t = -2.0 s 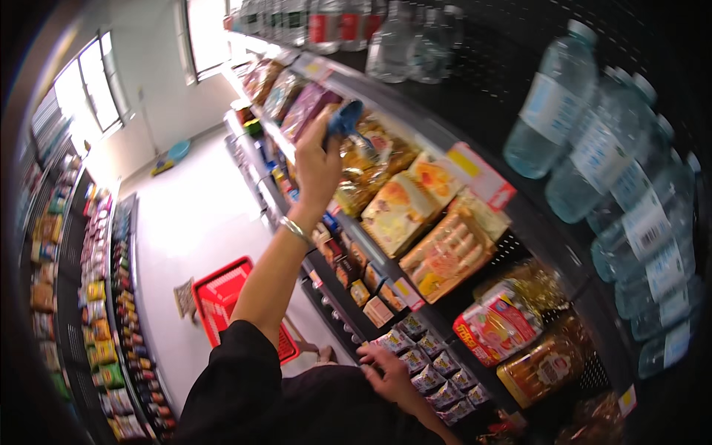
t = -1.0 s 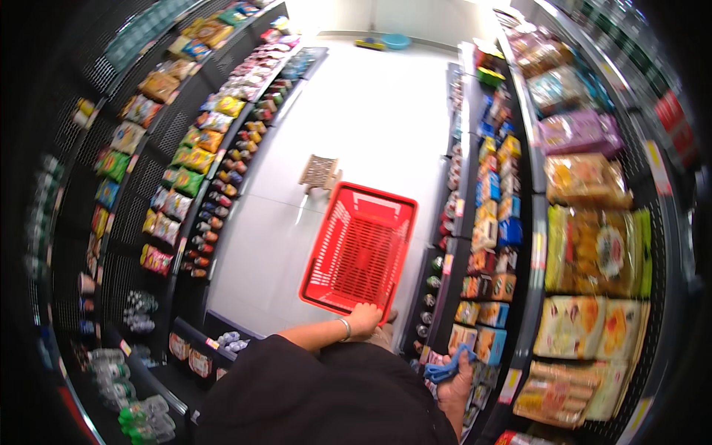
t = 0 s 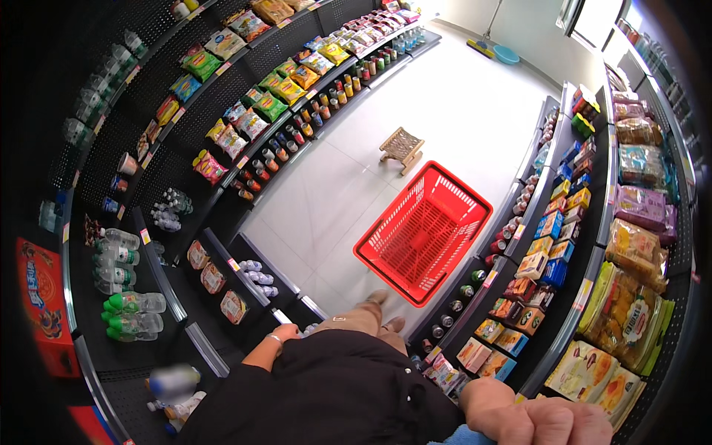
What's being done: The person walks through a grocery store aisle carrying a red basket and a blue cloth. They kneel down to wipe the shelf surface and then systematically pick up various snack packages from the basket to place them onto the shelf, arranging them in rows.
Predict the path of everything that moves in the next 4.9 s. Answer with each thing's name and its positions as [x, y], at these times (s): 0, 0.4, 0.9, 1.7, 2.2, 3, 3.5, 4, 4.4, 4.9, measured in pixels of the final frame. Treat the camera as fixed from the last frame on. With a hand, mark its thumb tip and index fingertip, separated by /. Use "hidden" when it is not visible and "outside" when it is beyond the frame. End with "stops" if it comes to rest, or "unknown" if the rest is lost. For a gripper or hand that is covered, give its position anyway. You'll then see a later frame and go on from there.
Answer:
blue cloth: [467, 437] [359, 309] [217, 103] [387, 211] [374, 222] [363, 214] [367, 220] [391, 207] [415, 165] [427, 145]
red shopping basket: [423, 234] [423, 234] [423, 234] [430, 236] [425, 241] [409, 246] [418, 245] [431, 188] [405, 123] [328, 113]
left hand: [300, 337]/[297, 333] [301, 299]/[300, 295] [253, 227]/[253, 226] [275, 184]/[277, 183] [369, 137]/[371, 138] [437, 167]/[434, 168] [438, 193]/[443, 201] [401, 134]/[410, 137] [360, 109]/[363, 109] [306, 125]/[311, 129]

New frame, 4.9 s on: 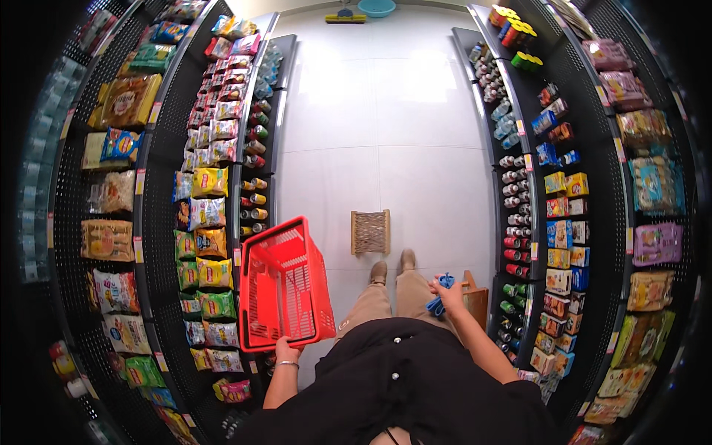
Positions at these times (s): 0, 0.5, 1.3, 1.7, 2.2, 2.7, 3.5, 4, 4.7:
blue cloth: [441, 294] [487, 248] [436, 145] [425, 125] [401, 84] [353, 29] [309, 14] [313, 37] [333, 64]
red shopping basket: [285, 287] [313, 328] [310, 259] [285, 202] [285, 179] [319, 162] [328, 120] [327, 121] [367, 142]
small woven folding stool: [370, 231] [370, 231] [370, 231] [370, 231] [370, 231] [370, 231] [370, 231] [370, 231] [336, 66]
left hand: [289, 333]/[293, 326] [325, 371]/[330, 366] [327, 302]/[332, 298] [300, 247]/[305, 247] [302, 217]/[307, 217] [350, 174]/[352, 176] [354, 103]/[357, 108] [349, 95]/[352, 99] [373, 101]/[376, 105]
right hand: [434, 282]/[436, 277] [478, 241]/[481, 241] [426, 141]/[428, 136] [413, 124]/[418, 121] [396, 86]/[400, 83] [350, 30]/[349, 30] [311, 16]/[306, 18] [313, 38]/[312, 42] [338, 63]/[335, 69]

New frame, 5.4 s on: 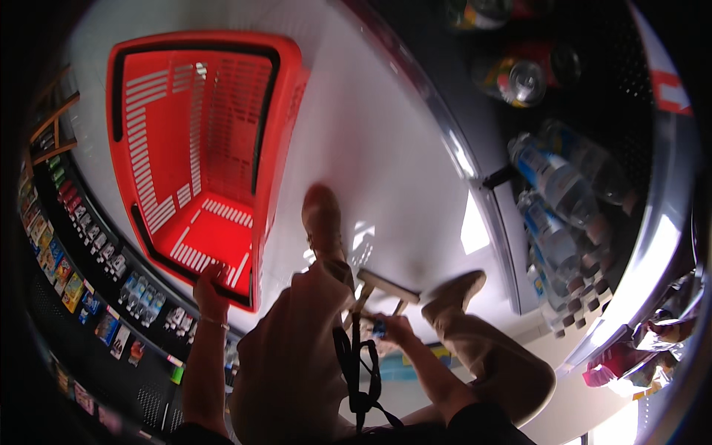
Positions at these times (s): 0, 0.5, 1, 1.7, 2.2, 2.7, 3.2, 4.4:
blue cloth: [379, 329] hidden hidden [527, 378] [560, 399] [562, 395] [610, 389] [603, 371]
red shopping basket: [206, 161] [226, 139] [235, 133] [261, 110] [312, 322] [366, 390] outside outside
left hand: [214, 268]/[214, 264] [220, 250]/[214, 245] [204, 216]/[197, 212] [178, 206]/[183, 183] [323, 316]/[369, 266] [428, 349]/[432, 310] [591, 441]/[605, 439] [592, 398]/[602, 401]
right hand: [374, 337]/[372, 318] [363, 296]/[362, 287] [382, 297]/[381, 286] [502, 391]/[549, 364] [554, 432]/[580, 392] [579, 400]/[584, 398] [618, 393]/[624, 387] [592, 366]/[602, 369]

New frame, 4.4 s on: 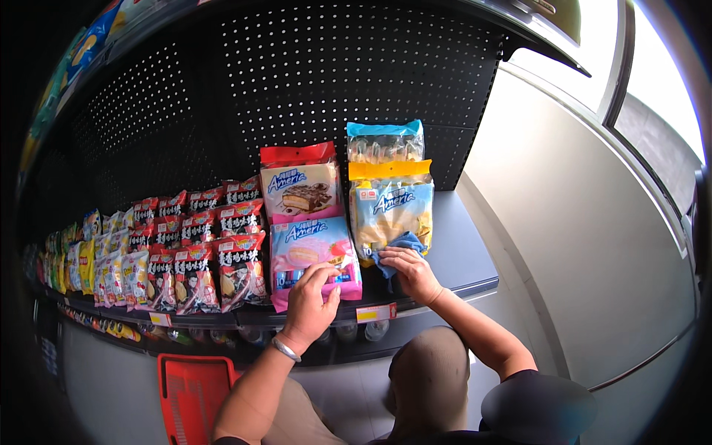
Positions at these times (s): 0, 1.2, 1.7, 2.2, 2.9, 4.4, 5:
blue cloth: [400, 251] [326, 274] [325, 277] [327, 279] [317, 271] [391, 257] [271, 336]
yellow Ameria snack pack: [392, 211] [392, 211] [392, 211] [392, 211] [392, 211] [318, 245] [181, 401]
left hand: [336, 289]/[337, 273] [307, 274]/[307, 259] [296, 270]/[302, 263] [301, 262]/[306, 256] [311, 272]/[311, 256] [318, 270]/[249, 241] [183, 410]/[176, 417]
right hand: [400, 270]/[385, 262] [347, 263]/[342, 256] [351, 267]/[351, 248] [352, 262]/[348, 258] [342, 259]/[343, 241] [385, 245]/[405, 209] [276, 339]/[250, 304]

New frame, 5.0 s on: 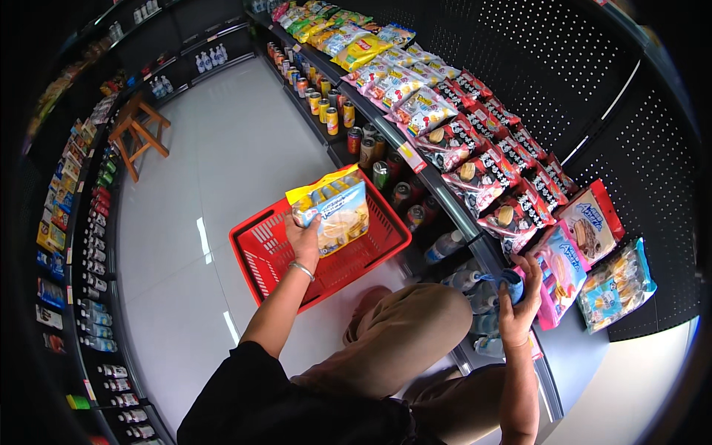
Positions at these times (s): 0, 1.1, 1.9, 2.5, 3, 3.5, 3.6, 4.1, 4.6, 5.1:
blue cloth: [511, 285] [597, 315] [569, 312] [582, 320] [572, 321] [564, 313] [565, 316] [580, 318] [583, 335] [581, 338]
pink Ameria snack pack: [556, 273] [556, 273] [557, 271] [579, 255] [346, 201] [354, 240] stops
left hand: [321, 215]/[305, 211] [537, 234]/[543, 229] [548, 266]/[542, 235] [568, 244]/[559, 215] [328, 205]/[315, 199] [334, 243]/[325, 237] [338, 244]/[330, 234] [536, 233]/[543, 222] [577, 300]/[580, 269] [573, 301]/[579, 276]
right hand: [508, 291]/[531, 255] [600, 297]/[606, 294] [567, 301]/[567, 299] [593, 306]/[600, 289] [585, 304]/[585, 292] [575, 294]/[575, 284] [575, 299]/[577, 290] [595, 304]/[592, 301] [596, 327]/[597, 330] [589, 327]/[593, 331]

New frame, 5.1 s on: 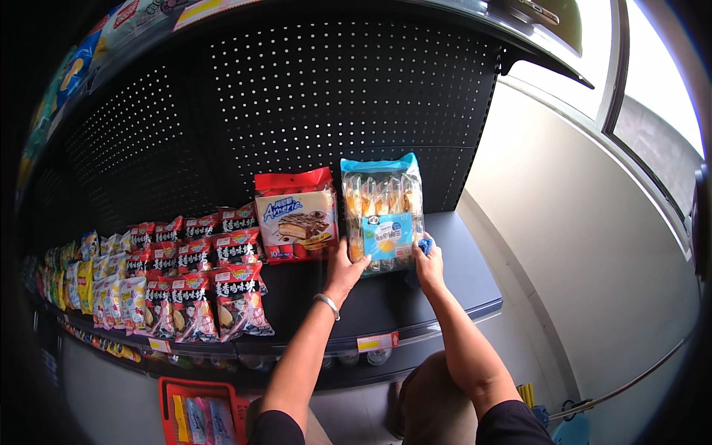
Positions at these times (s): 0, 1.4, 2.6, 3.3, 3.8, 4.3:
blue cloth: [422, 254] [336, 294] [350, 234] [345, 251] [362, 239] [335, 245]
light blue and clear pastry bag: [383, 214] outside outside stops
red Ameria snack pack: [297, 216] [297, 216] [297, 216] [300, 214] [324, 200] [253, 254]
left hand: [370, 257]/[351, 235] outside [247, 281]/[231, 259] [289, 246]/[257, 235] [315, 243]/[275, 226] [250, 303]/[180, 286]
right hand: [414, 243]/[424, 234] [320, 272]/[314, 261] [339, 223]/[345, 214] [336, 241]/[344, 225] [353, 232]/[357, 220] [323, 238]/[315, 227]

